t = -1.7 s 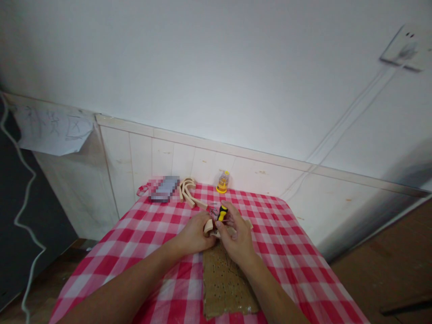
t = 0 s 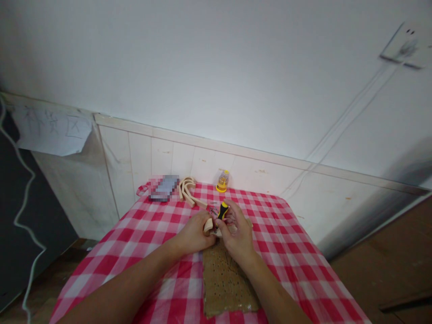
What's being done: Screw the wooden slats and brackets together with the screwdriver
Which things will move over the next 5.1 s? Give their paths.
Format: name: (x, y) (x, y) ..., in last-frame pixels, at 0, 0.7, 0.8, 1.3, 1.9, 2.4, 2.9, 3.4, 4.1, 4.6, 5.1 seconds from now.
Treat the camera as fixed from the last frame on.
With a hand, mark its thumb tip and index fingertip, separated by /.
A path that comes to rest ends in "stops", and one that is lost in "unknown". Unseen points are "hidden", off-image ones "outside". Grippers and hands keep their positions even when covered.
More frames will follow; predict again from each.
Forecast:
yellow and black screwdriver: (222, 213) (242, 207) (241, 208) (235, 209) stops
right hand: (220, 219)/(222, 200) (238, 209)/(245, 194) (237, 210)/(242, 194) (231, 214)/(236, 196) stops

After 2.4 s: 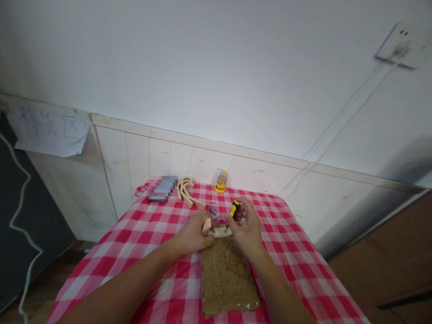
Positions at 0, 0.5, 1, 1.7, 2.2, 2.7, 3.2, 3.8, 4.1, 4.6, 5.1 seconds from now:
yellow and black screwdriver: (234, 212) (233, 211) (233, 211) (234, 211) (233, 211) (233, 212) (233, 211) (224, 212) (222, 212) stops
right hand: (228, 213)/(235, 198) (231, 214)/(232, 196) (230, 213)/(232, 197) (229, 213)/(233, 198) (231, 214)/(233, 196) (230, 213)/(234, 198) (228, 213)/(233, 197) (220, 217)/(225, 197) (219, 218)/(222, 197) stops

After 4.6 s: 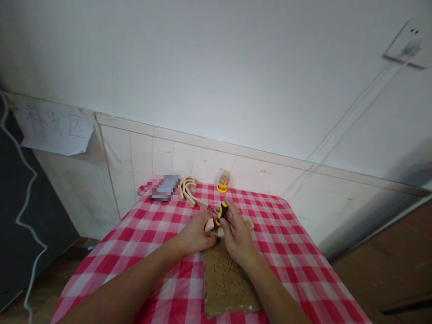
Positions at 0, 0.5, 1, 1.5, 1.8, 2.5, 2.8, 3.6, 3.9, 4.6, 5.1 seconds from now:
right hand: (223, 219)/(223, 199) (223, 220)/(223, 199) (220, 219)/(219, 202) (219, 217)/(222, 200) (219, 217)/(224, 200) (220, 220)/(220, 202) (218, 220)/(220, 203) (222, 221)/(221, 203) (221, 220)/(220, 203) (220, 223)/(216, 205) (219, 221)/(216, 205)

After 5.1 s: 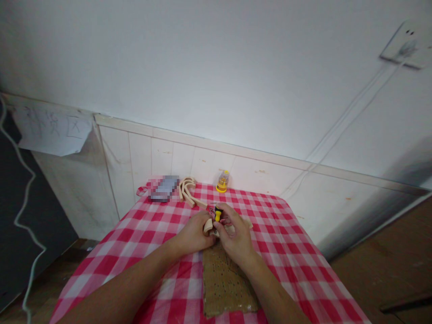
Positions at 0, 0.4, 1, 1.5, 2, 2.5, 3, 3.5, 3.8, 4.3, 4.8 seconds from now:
yellow and black screwdriver: (217, 217) (217, 218) (220, 215) (221, 215) (221, 217) (221, 216) (223, 216) (240, 209) (235, 212) stops
right hand: (218, 221)/(215, 205) (216, 221)/(214, 205) (222, 221)/(218, 204) (221, 221)/(218, 205) (220, 221)/(218, 205) (222, 222)/(219, 204) (221, 220)/(222, 202) (238, 211)/(242, 194) (234, 215)/(236, 197) (234, 214)/(234, 199) (231, 212)/(235, 200)

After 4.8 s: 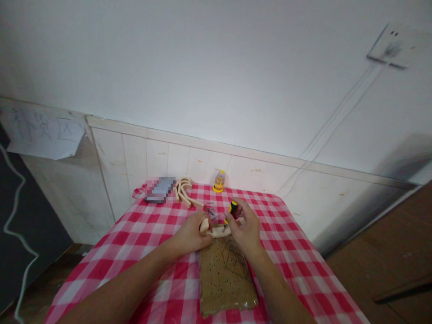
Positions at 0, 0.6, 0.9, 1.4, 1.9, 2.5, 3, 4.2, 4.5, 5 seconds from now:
yellow and black screwdriver: (232, 211) (233, 210) (231, 210) (230, 210) (231, 210) (231, 210) (230, 211) (231, 209) (225, 211) (221, 212)
right hand: (228, 211)/(231, 199) (228, 210)/(233, 197) (230, 212)/(229, 197) (229, 212)/(229, 196) (228, 212)/(229, 197) (227, 211)/(229, 197) (230, 213)/(230, 197) (227, 211)/(231, 198) (221, 215)/(228, 197) (218, 216)/(222, 198)

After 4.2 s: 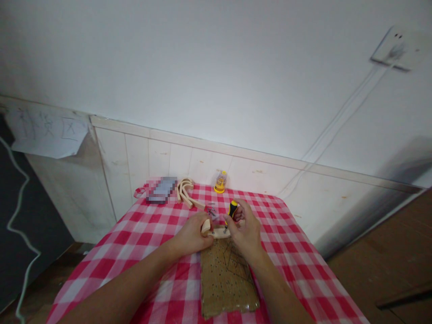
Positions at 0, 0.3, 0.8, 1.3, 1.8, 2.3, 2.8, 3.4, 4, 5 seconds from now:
yellow and black screwdriver: (232, 211) (226, 212) (222, 213) (219, 216) (221, 215) (219, 216) (220, 215) (221, 215) (221, 215) (237, 209)
right hand: (228, 213)/(232, 199) (223, 216)/(229, 199) (219, 217)/(223, 199) (218, 220)/(216, 204) (217, 219)/(220, 203) (220, 221)/(217, 204) (220, 220)/(218, 204) (218, 219)/(220, 203) (221, 221)/(221, 203) (234, 212)/(239, 196)

